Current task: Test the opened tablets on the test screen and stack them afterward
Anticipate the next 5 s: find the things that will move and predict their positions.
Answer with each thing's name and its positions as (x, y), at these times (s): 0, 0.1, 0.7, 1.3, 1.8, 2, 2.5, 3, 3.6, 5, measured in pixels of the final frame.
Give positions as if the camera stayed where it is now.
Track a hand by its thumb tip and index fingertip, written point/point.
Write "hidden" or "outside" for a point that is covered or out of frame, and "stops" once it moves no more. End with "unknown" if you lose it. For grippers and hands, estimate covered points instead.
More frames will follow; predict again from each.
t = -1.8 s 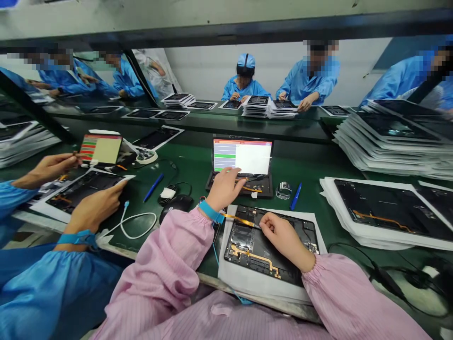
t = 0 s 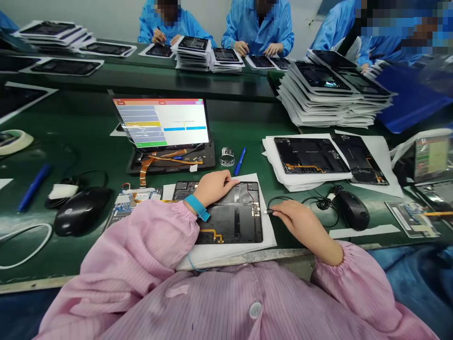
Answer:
black USB adapter cable: (276, 202) (275, 202) (268, 206) (265, 205) (271, 206) (272, 210) (269, 207) (266, 206) (266, 207) (268, 212)
left hand: (238, 181)/(228, 185) (238, 181)/(228, 185) (237, 176)/(229, 180) (225, 162)/(226, 151) (242, 182)/(236, 186) (242, 181)/(234, 186) (243, 182)/(236, 186) (209, 150)/(205, 138) (168, 153)/(163, 137) (238, 184)/(234, 184)
right hand: (276, 213)/(270, 211) (273, 212)/(267, 210) (267, 210)/(264, 210) (264, 212)/(259, 207) (275, 206)/(266, 209) (269, 212)/(267, 210) (265, 210)/(262, 207) (262, 211)/(259, 203) (263, 212)/(260, 204) (264, 216)/(260, 209)

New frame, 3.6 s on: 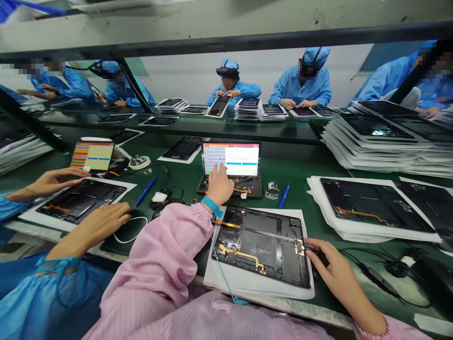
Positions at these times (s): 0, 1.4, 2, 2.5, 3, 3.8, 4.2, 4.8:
black USB adapter cable: (313, 248) (317, 254) (334, 270) (313, 252) (311, 252) (318, 273) (318, 273) (353, 243)
black wired mouse: (437, 281) (437, 281) (437, 281) (437, 281) (437, 281) (442, 288) (445, 292) (445, 292)
left hand: (229, 180)/(227, 169) (285, 216)/(279, 216) (281, 214)/(274, 217) stops
right hand: (310, 253)/(306, 243) (314, 257)/(308, 248) (343, 279)/(330, 271) (309, 248)/(307, 251) (305, 246)/(307, 252) unknown

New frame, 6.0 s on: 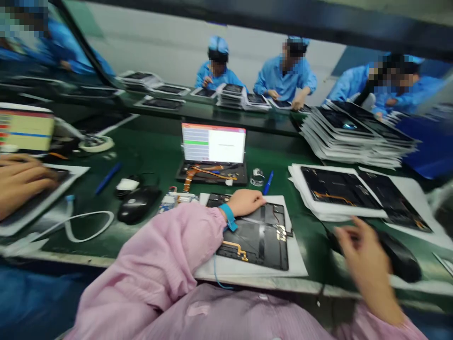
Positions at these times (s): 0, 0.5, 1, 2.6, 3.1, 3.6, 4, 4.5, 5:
black USB adapter cable: (293, 230) (293, 230) (292, 225) (293, 216) (293, 216) (293, 216) (293, 216) (293, 219) (299, 220)
black wired mouse: (402, 259) (395, 253) (390, 249) stops

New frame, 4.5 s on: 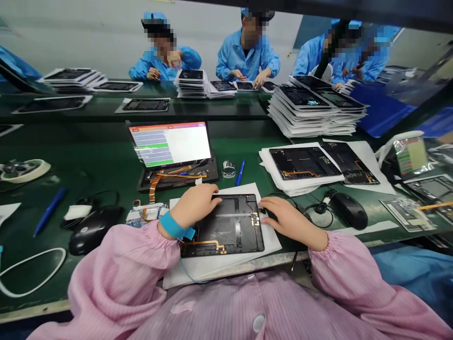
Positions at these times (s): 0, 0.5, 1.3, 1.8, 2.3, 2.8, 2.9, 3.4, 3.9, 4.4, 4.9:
blue pen: (241, 172) (241, 172) (275, 203) (280, 206) (283, 204) (227, 180) stops
orange test ribbon cable: hidden hidden hidden (188, 209) (184, 207) hidden hidden hidden (180, 207) (157, 213) (157, 213)
black USB adapter cable: (268, 203) (270, 203) (294, 192) (294, 192) (294, 192) hidden hidden hidden hidden hidden hidden
left hand: (220, 199)/(219, 194) (220, 194)/(212, 195) (204, 217)/(199, 209) (196, 216)/(193, 221) (194, 214)/(195, 218) (192, 215)/(196, 218) (192, 215)/(196, 218) (193, 214)/(196, 216) (197, 211)/(199, 213) (189, 190)/(193, 186) (181, 175)/(174, 165)
right hand: (264, 218)/(258, 205) (263, 205)/(258, 195) (258, 198)/(259, 195) (259, 204)/(262, 207) (261, 197)/(262, 199) (237, 172)/(232, 160) (230, 172)/(224, 159) (229, 171)/(221, 162) (235, 170)/(223, 162) (234, 172)/(223, 162) (233, 173)/(224, 162)

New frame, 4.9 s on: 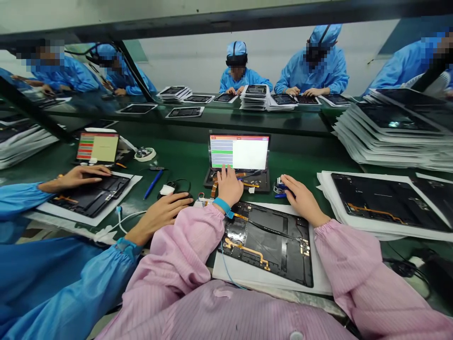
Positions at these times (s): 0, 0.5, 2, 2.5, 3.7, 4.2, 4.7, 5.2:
left hand: (238, 180)/(234, 170) (240, 181)/(235, 172) (239, 170)/(235, 158) (246, 175)/(244, 164) (264, 181)/(264, 170) (259, 216)/(248, 219) (245, 221)/(247, 225) (249, 219)/(248, 218)

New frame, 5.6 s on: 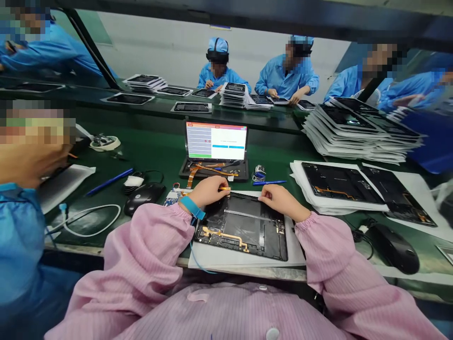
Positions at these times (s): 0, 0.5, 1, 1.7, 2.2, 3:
white liner sheet: (239, 260) (243, 260) (244, 260) (245, 260) (244, 260) (253, 259)

